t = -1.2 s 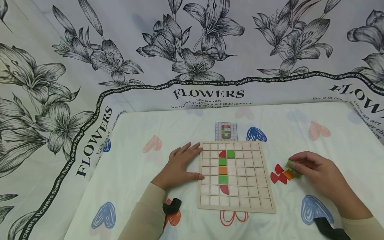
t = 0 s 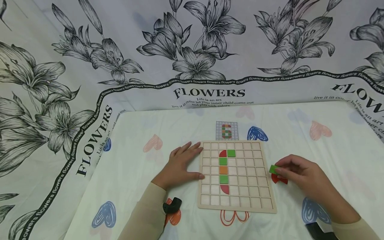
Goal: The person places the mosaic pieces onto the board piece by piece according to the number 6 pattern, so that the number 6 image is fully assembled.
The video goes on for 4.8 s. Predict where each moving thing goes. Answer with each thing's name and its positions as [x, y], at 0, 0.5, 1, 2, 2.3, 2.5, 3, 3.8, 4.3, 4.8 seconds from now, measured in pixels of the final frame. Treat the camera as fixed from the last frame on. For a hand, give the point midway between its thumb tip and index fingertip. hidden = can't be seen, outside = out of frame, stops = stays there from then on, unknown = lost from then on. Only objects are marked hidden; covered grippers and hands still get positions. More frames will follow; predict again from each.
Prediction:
green square tile: [273, 169] [265, 173] [256, 174] [235, 164] [234, 169] stops
right hand: [274, 169] [266, 173] [256, 174] [233, 164] [233, 167] [233, 168] [232, 168] [233, 165] stops

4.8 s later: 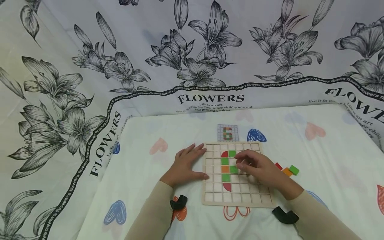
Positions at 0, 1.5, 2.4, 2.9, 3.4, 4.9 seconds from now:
right hand: [233, 163] [292, 153] [291, 168] [294, 169] [294, 166] [289, 165]

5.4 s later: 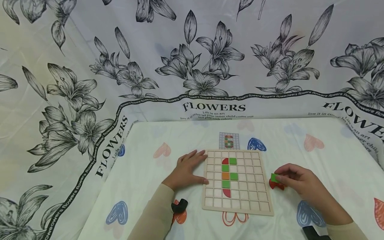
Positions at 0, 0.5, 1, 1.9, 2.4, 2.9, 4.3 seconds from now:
green square tile: [274, 178] [263, 181] [252, 188] [238, 192] stops
right hand: [273, 176] [263, 181] [251, 188] [235, 192] [232, 190] stops

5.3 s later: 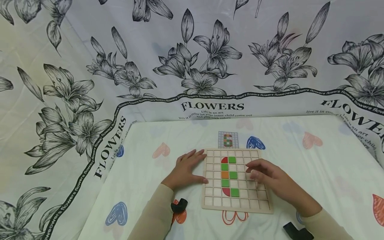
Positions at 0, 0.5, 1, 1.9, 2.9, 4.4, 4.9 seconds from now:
red quarter-circle tile: [272, 181] [272, 181] [272, 181] [271, 181] [270, 175] [278, 162] [278, 159]
right hand: [247, 171] [257, 163] [266, 161] [265, 177] [268, 176] [274, 163] [274, 158]

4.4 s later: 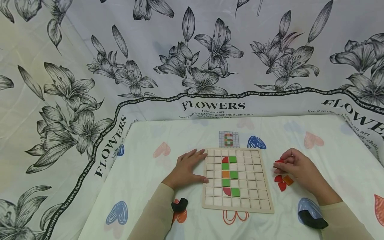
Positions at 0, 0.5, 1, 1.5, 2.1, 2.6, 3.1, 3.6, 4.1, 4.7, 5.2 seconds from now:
red quarter-circle tile: [280, 161] [279, 159] [272, 163] [265, 163] [255, 160] [248, 156] [244, 155] [241, 158] stops
right hand: [275, 163] [275, 158] [269, 160] [262, 162] [252, 159] [245, 155] [240, 154] [237, 157] stops

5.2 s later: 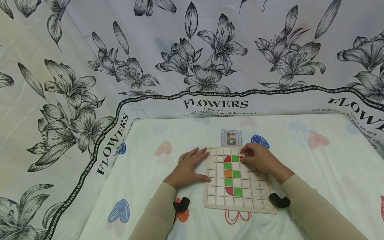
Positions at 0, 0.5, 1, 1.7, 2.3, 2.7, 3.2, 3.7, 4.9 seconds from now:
right hand: [237, 157] [237, 158] [239, 152] [239, 153] [242, 149] [246, 144] [255, 142] [263, 145] [276, 164]

